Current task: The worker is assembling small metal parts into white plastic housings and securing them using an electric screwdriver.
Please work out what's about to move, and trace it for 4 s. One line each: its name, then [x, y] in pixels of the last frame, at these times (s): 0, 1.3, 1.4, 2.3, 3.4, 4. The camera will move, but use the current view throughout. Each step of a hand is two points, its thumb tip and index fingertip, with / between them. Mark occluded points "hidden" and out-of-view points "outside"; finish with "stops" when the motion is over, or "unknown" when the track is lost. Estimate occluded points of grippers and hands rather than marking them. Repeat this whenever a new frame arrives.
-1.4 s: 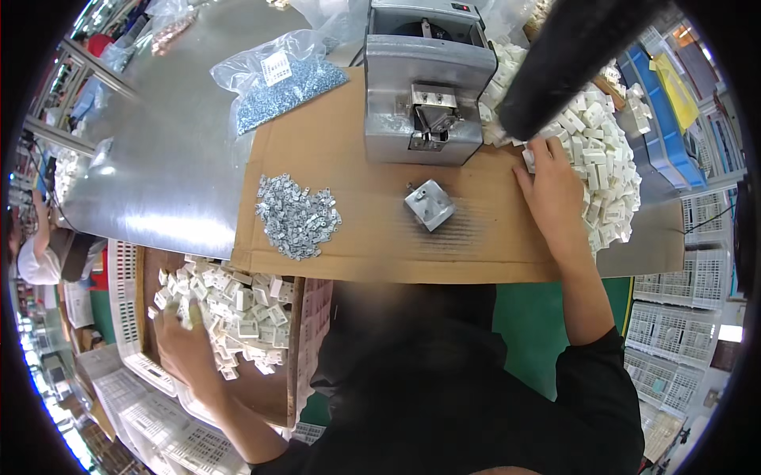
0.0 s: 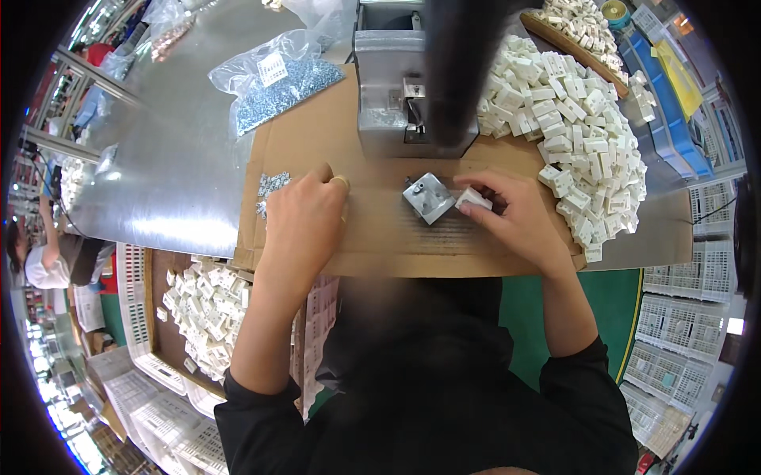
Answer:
black electric screwdriver: [461, 59] [461, 59] [461, 59] [536, 21] [453, 62] [613, 57]
white plastic housing: [473, 201] [437, 183] [430, 188] [428, 197] [428, 205] [227, 305]
left hand: [336, 203]/[334, 191] [409, 197]/[404, 183] [410, 196]/[403, 184] [440, 216]/[419, 172] [443, 213]/[411, 201] [246, 292]/[217, 300]
right hand: [465, 207]/[460, 185] [441, 200]/[441, 172] [432, 206]/[435, 180] [576, 25]/[457, 8] [426, 124]/[430, 40] [556, 183]/[562, 161]

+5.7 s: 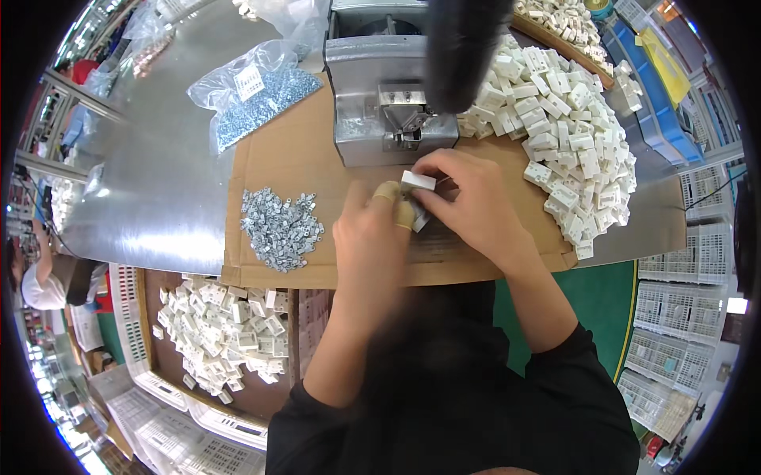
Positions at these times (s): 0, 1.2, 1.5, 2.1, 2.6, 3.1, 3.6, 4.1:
black electric screwdriver: [464, 45] [464, 45] [464, 45] [509, 46] [531, 47] [523, 45] [486, 51] [498, 72]
white plastic housing: [419, 180] [405, 199] [411, 206] [407, 204] [407, 203] [408, 201] [405, 202] [410, 206]
left hand: [398, 205]/[392, 186] [386, 237]/[374, 200] [411, 236]/[388, 182] [414, 220]/[396, 182] [415, 219]/[395, 183] [416, 217]/[389, 185] [416, 217]/[387, 183] [418, 215]/[389, 193]
right hand: [419, 188]/[418, 165] [413, 235]/[406, 214] [354, 56]/[367, 35] [585, 18]/[440, 22] [633, 42]/[459, 24] [578, 41]/[442, 39] [525, 45]/[411, 66] [517, 97]/[426, 41]

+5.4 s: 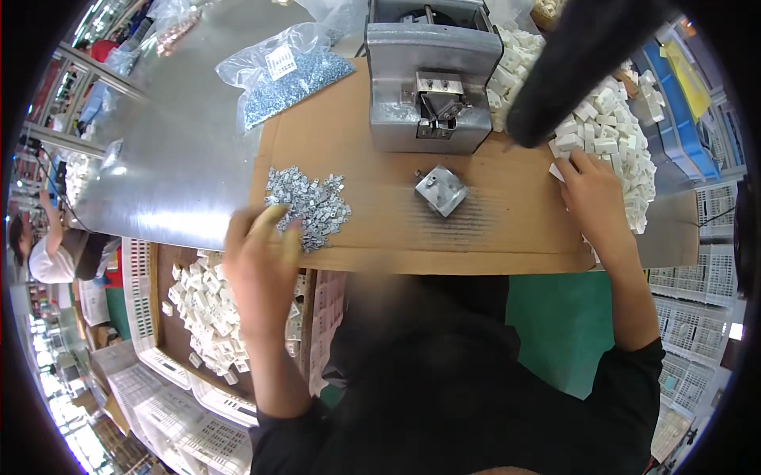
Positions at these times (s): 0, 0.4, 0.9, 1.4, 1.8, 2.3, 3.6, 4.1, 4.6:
black electric screwdriver: [583, 62] [583, 62] [583, 62] [583, 62] [583, 62] [568, 34] [409, 40] [451, 51] [451, 51]
white plastic housing: [559, 172] [502, 191] [446, 168] [445, 171] [437, 188] [431, 184] [440, 193] [265, 286] hidden
left hand: [290, 223]/[278, 211] [336, 178]/[334, 171] [427, 188]/[422, 172] [425, 190]/[416, 177] [413, 228]/[398, 173] [441, 212]/[427, 160] [447, 198]/[413, 196] [283, 276]/[257, 288] [327, 187]/[323, 176]
right hand: [569, 181]/[565, 165] [519, 195]/[503, 156] [446, 169]/[458, 159] [448, 186]/[451, 165] [464, 217]/[481, 200] [589, 9]/outside [422, 79]/[415, 26] [593, 189]/[598, 168] [583, 208]/[585, 184]

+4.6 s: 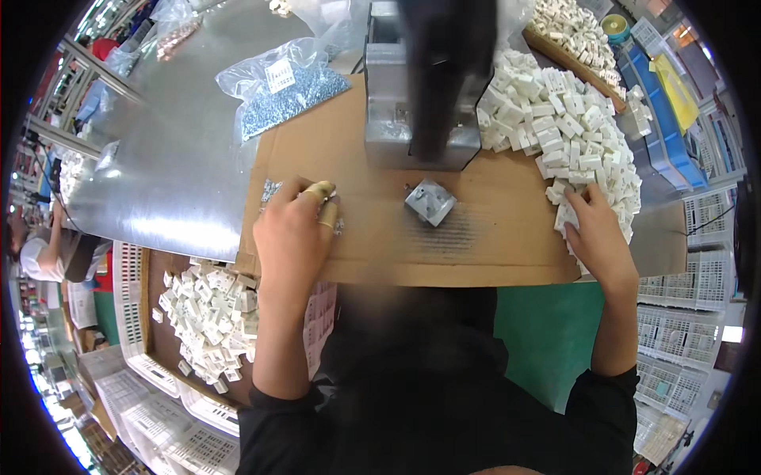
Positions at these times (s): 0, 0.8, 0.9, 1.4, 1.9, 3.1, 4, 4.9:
black electric screwdriver: [446, 65] [446, 65] [446, 65] [446, 65] [446, 65] [446, 65] [537, 47] [541, 98]
white plastic housing: [568, 216] [440, 185] [439, 187] [450, 196] [439, 189] [425, 202] [428, 210] [427, 211]
small metal terminal: [332, 194] [325, 190] [328, 191] [371, 193] [417, 196] hidden hidden hidden
left hand: [324, 198]/[321, 187] [324, 199]/[320, 191] [325, 199]/[320, 191] [354, 207]/[354, 192] [408, 203]/[402, 193] [401, 208]/[395, 190] [436, 228]/[416, 196] [438, 225]/[411, 195]
right hand: [569, 222]/[571, 199] [435, 189]/[453, 179] [435, 191]/[452, 181] [446, 198]/[448, 181] [438, 198]/[442, 178] [422, 222]/[423, 198] [573, 69]/[450, 44] [561, 138]/[489, 85]

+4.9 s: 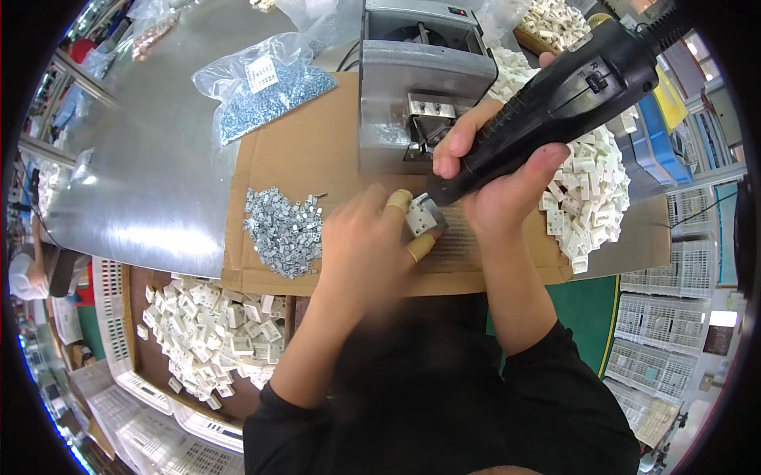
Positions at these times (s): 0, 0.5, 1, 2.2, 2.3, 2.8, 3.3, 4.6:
black electric screwdriver: [553, 107] [433, 87] [141, 44] [141, 44] [141, 44] [141, 44] [141, 44] [545, 106]
white plastic housing: [420, 217] [415, 224] [344, 254] hidden hidden hidden hidden hidden
white plastic housing: hidden hidden hidden [470, 218] [453, 205] [427, 192] [416, 211] [417, 213]
left hand: [432, 232]/[403, 201] [428, 229]/[398, 221] [366, 253]/[325, 253] [344, 203]/[343, 194] [373, 205]/[369, 198] [397, 206]/[388, 198] [397, 240]/[383, 208] [426, 231]/[403, 194]
right hand: [578, 155]/[495, 90] [453, 145]/[441, 57] [545, 176]/[555, 135] [464, 229]/[464, 211] [448, 213]/[445, 191] [430, 197]/[437, 180] [424, 243]/[423, 225] [586, 130]/[513, 70]

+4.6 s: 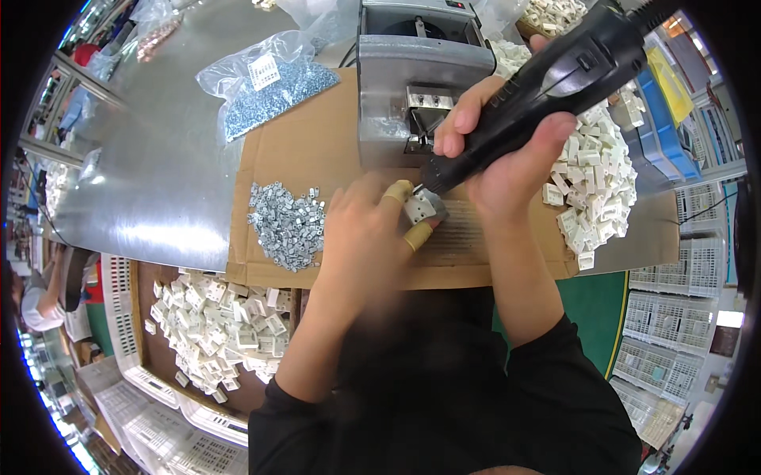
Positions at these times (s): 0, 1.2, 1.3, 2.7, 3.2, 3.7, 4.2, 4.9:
black electric screwdriver: [541, 95] [526, 95] [527, 95] [576, 111] [554, 109] [553, 107] [493, 92] [373, 33]
left hand: [428, 224]/[404, 188] [426, 224]/[403, 189] [427, 223]/[404, 189] [427, 203]/[412, 182] [427, 218]/[406, 183] [427, 218]/[405, 185] [428, 219]/[397, 198] [422, 216]/[397, 204]
right hand: [581, 117]/[508, 60] [576, 140]/[497, 26] [574, 139]/[496, 26] [653, 177]/[583, 27] [612, 143]/[525, 53] [604, 137]/[495, 86] [531, 116]/[430, 95] [398, 111]/[400, 45]

